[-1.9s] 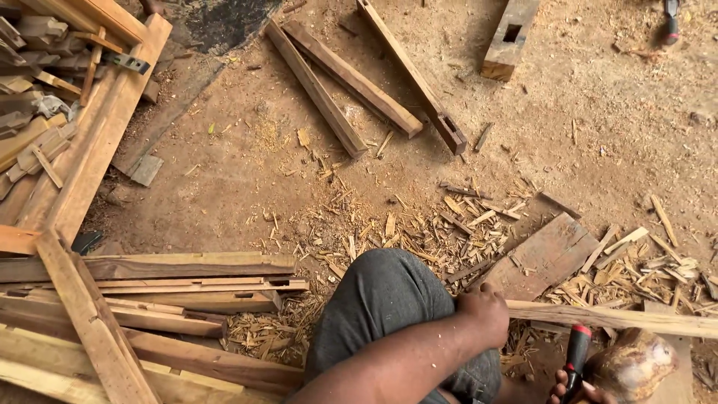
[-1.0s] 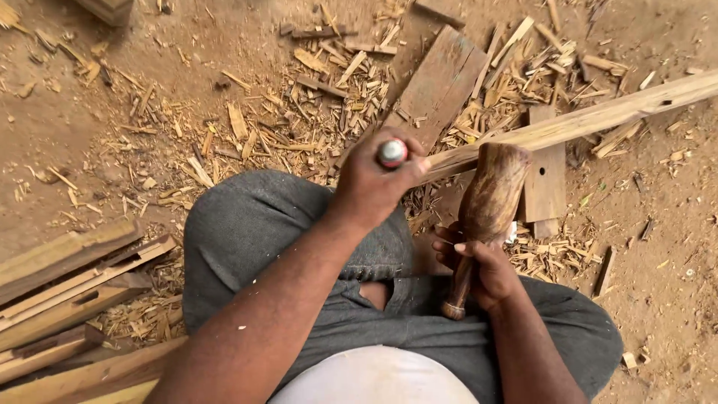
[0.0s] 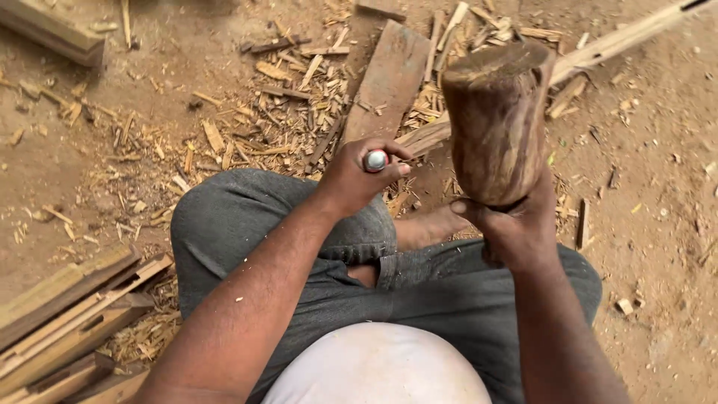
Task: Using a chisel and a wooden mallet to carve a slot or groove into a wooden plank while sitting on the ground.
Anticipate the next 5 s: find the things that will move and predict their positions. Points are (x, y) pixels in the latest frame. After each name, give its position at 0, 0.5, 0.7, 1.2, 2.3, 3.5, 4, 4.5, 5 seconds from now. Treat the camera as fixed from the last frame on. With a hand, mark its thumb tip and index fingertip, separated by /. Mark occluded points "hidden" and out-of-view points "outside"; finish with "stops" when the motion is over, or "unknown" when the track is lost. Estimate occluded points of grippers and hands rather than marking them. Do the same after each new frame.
chisel with red and black handle: (377, 163) (384, 176) (386, 181) (323, 131) (301, 135) (384, 178) (384, 176) (382, 169) (381, 170)
wooden mallet: (499, 146) (465, 191) (452, 173) (532, 227) (565, 253) (568, 253) (574, 257) stops
long pale wooden plank with slots: (550, 74) (550, 74) (550, 74) (550, 74) (458, 128) (447, 125) stops
left hand: (408, 170)/(407, 161) (405, 181)/(400, 177) (411, 188)/(405, 176) (358, 124)/(355, 120) (346, 155)/(332, 128) (391, 201)/(402, 193) (394, 197)/(401, 191) (389, 195)/(399, 185) (387, 193)/(398, 183)
right hand: (455, 203)/(490, 142) (449, 224)/(487, 150) (450, 222)/(485, 153) (509, 270)/(532, 227) (536, 275)/(547, 267) (540, 274)/(551, 268) (547, 277)/(559, 273) stops

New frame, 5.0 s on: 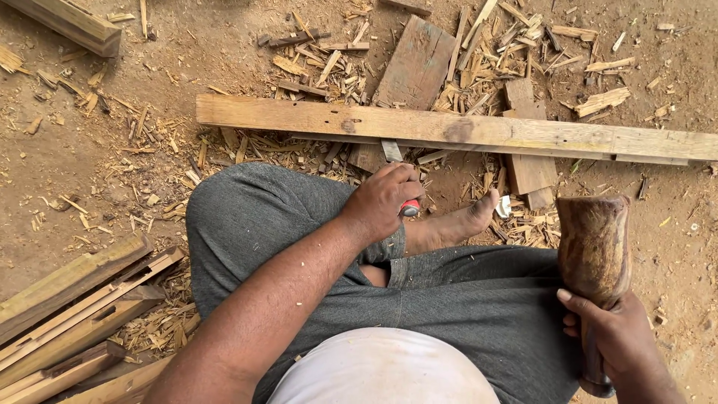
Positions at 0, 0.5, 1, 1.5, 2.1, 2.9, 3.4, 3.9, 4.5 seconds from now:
chisel with red and black handle: (401, 180) (401, 181) (405, 148) (410, 115) (375, 121) (423, 161) (454, 186) stops
wooden mallet: (593, 278) (574, 276) (460, 181) (490, 190) (506, 189) (461, 168) (515, 203) (487, 196) (485, 192)
left hand: (406, 204)/(418, 195) (406, 194)/(415, 185) (431, 163)/(420, 150) (409, 136)/(417, 124) (391, 138)/(392, 115) (402, 134)/(399, 116) (453, 197)/(452, 174) (367, 178)/(379, 136) (366, 176)/(376, 133)
right hand: (564, 297)/(576, 289) (541, 303)/(574, 274) (460, 219)/(493, 178) (470, 200)/(473, 207) (497, 189)/(484, 195) (474, 215)/(502, 161) (482, 228)/(463, 203) (464, 209)/(451, 208) (461, 208)/(447, 208)

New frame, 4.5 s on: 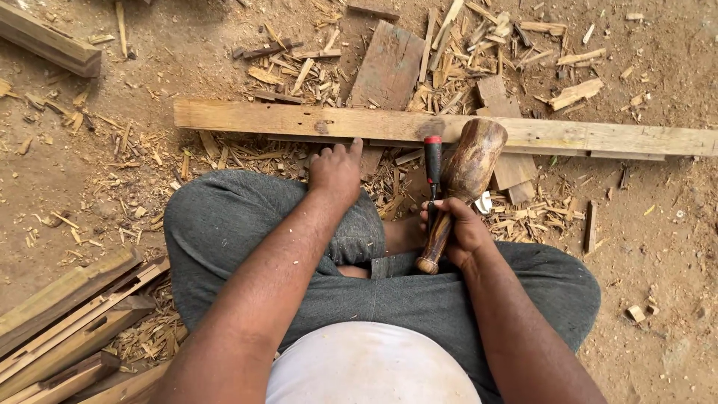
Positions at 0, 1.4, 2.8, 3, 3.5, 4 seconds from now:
chisel with red and black handle: (433, 180) (435, 175) (424, 179) (433, 175) (476, 181) (465, 174)
wooden mallet: (462, 186) (466, 182) (454, 186) (467, 189) (498, 197) (488, 188)
long pale wooden plank with slots: (444, 129) (448, 130) (437, 129) (445, 121) (402, 133) (330, 135)
left hand: (347, 180)/(354, 139) (353, 153)/(351, 153) (336, 138)/(330, 126) (345, 131)/(330, 121) (357, 150)/(365, 117) (261, 146)/(260, 118)
right hand: (440, 203)/(428, 206) (441, 202)/(429, 202) (434, 212)/(425, 210) (447, 210)/(432, 212) (476, 194)/(467, 191) (465, 187)/(453, 183)

